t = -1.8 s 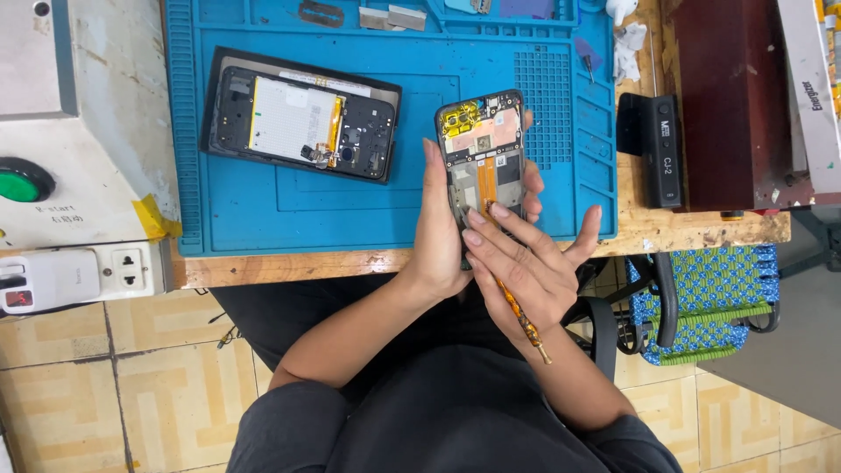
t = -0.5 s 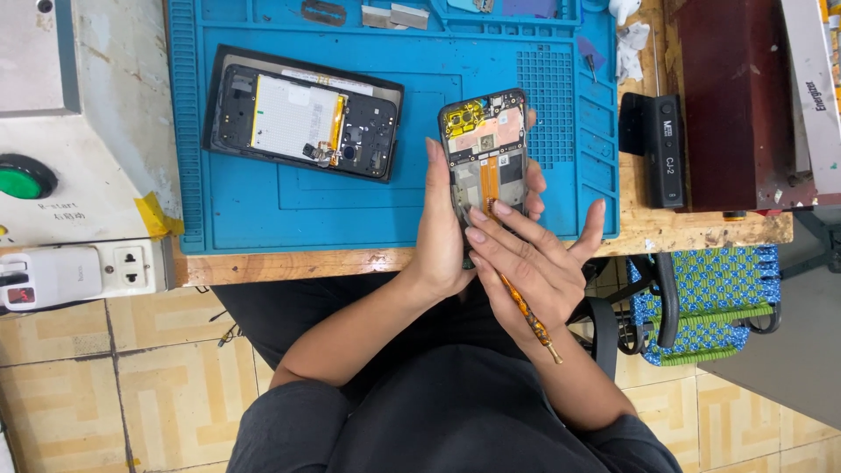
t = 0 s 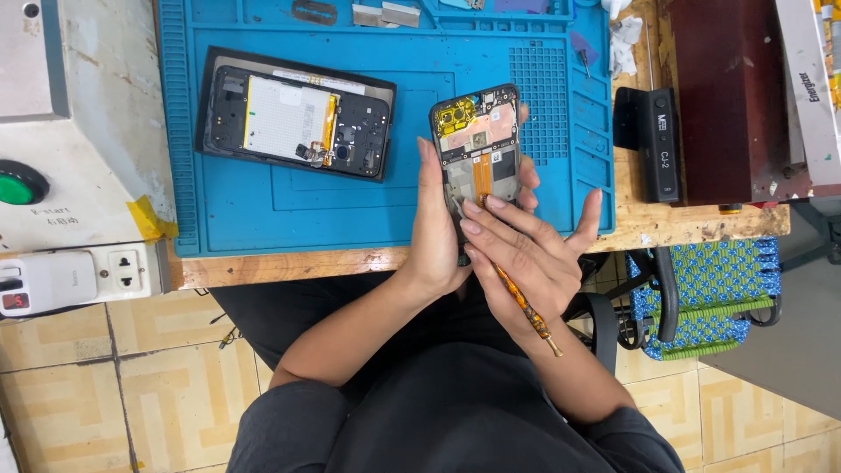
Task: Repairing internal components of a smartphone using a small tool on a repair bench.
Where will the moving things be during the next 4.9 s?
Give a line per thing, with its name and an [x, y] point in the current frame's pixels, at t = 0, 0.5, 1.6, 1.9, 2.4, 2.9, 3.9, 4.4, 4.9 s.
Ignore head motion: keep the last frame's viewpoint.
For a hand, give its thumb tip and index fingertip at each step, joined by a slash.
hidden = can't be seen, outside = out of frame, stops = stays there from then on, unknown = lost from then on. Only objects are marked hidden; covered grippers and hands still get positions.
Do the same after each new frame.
left hand: [417, 141]/[522, 140] [412, 142]/[515, 121] [419, 140]/[524, 144] [418, 143]/[524, 159] [421, 143]/[526, 161] [421, 142]/[527, 166] [421, 144]/[527, 166] [423, 146]/[528, 152] [421, 144]/[525, 139]

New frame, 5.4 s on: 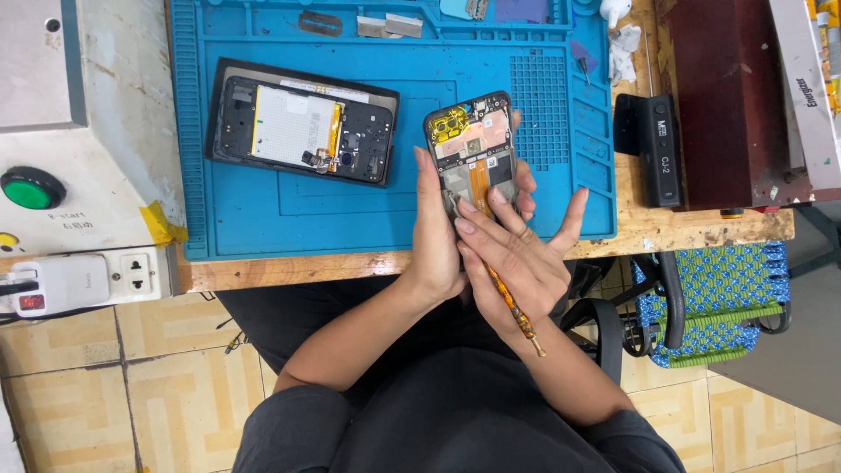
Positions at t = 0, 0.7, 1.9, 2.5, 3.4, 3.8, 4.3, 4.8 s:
orange-handled craft knife: [499, 285] [503, 284] [512, 285] [516, 283] [511, 281] stops
left hand: [420, 154]/[519, 137] [423, 151]/[522, 136] [429, 153]/[527, 144] [431, 152]/[529, 145] [425, 153]/[523, 146] [426, 154]/[524, 147] stops

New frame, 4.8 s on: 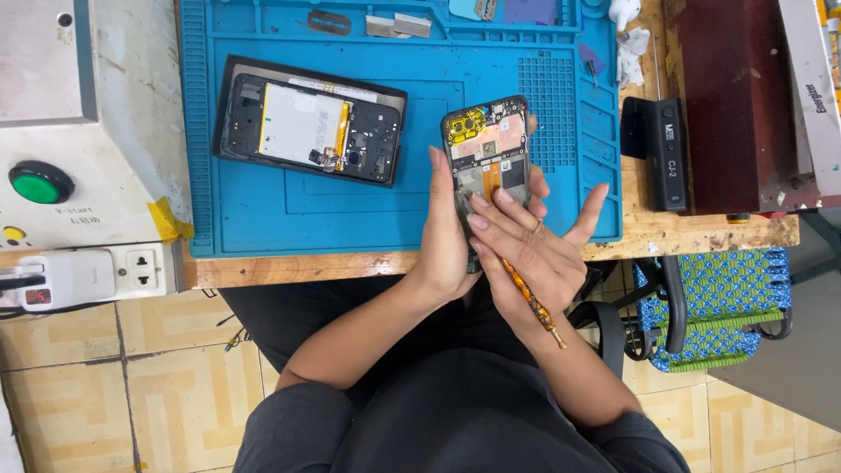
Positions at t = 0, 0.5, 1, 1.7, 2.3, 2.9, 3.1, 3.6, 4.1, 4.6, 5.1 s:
orange-handled craft knife: [515, 279] [519, 281] [516, 273] [519, 274] [528, 274] [531, 267] [547, 283] [542, 282] [542, 283] [543, 299] [545, 304]
left hand: [436, 154]/[532, 155] [437, 154]/[534, 156] [438, 156]/[535, 162] [443, 155]/[540, 164] [443, 155]/[539, 166] [443, 153]/[536, 160] [439, 151]/[541, 164] [437, 143]/[547, 164] [438, 140]/[544, 166] [438, 139]/[540, 128] [437, 140]/[540, 130]
right hand: [479, 227]/[469, 225] [481, 230]/[473, 229] [481, 223]/[473, 222] [481, 223]/[474, 222] [487, 222]/[480, 221] [488, 219]/[481, 214] [496, 227]/[487, 226] [491, 229]/[483, 227] [496, 237]/[488, 232] [498, 261]/[488, 251] [502, 264]/[493, 256]

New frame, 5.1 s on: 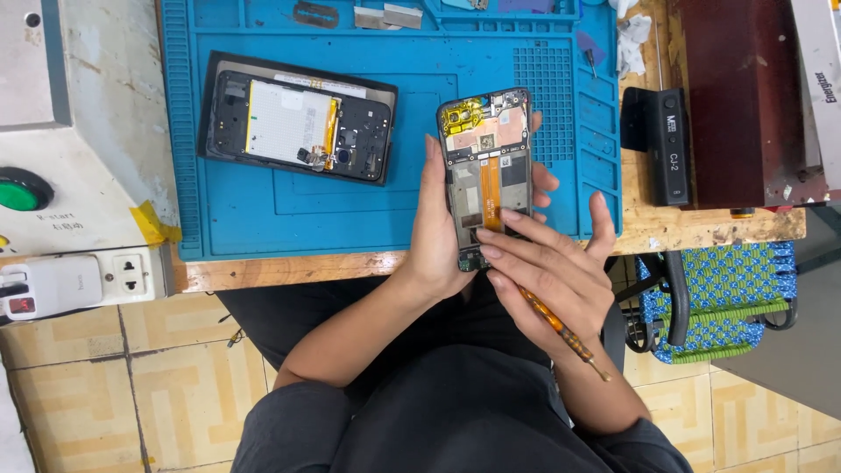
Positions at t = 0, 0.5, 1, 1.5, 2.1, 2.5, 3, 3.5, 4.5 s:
opened phone frame with orange flex cable: [489, 179] [507, 224] [493, 266] [468, 182] [468, 173] stops
orange-handled craft knife: [541, 309] [776, 379] [698, 350] [705, 348] [502, 309] [514, 302] stops
left hand: [426, 138]/[535, 125] [459, 155]/[567, 212] [424, 205]/[556, 222] [412, 139]/[505, 119] [410, 137]/[504, 125] [422, 135]/[516, 129] [416, 133]/[508, 129] [420, 135]/[510, 131] [423, 132]/[517, 137]
right hand: [496, 268]/[487, 259] [820, 366]/[731, 357] [655, 316]/[655, 316] [717, 345]/[632, 297] [470, 289]/[471, 272] [477, 276]/[474, 263] [469, 266]/[465, 257] [471, 268]/[468, 256] [464, 264]/[463, 252]

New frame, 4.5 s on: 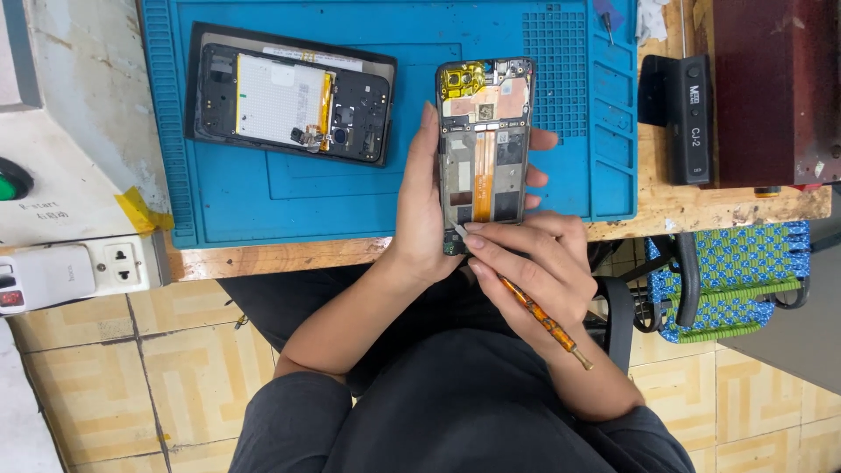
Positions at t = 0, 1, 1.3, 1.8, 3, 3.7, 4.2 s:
opened phone frame with orange flex cable: [484, 156] [485, 159] [497, 167] [487, 169] [502, 190] stops
orange-handled craft knife: [522, 297] [641, 321] [697, 170] [678, 167] hidden hidden [656, 148]
black electric glue remover tool with metal rod: [694, 121] [694, 121] [694, 121] [694, 121] [738, 64] [648, 257] [726, 177]
left hand: [426, 110]/[531, 114] [433, 111]/[530, 98] [446, 122]/[542, 99] [473, 138]/[513, 89] [486, 168]/[531, 110] [461, 152]/[517, 81] [508, 167]/[508, 99]
right hand: [473, 253]/[472, 241] [632, 285]/[584, 274] [679, 194]/[689, 222] [659, 193]/[686, 201] [722, 110]/[813, 44] [652, 263]/[634, 192] [701, 174]/[770, 141]

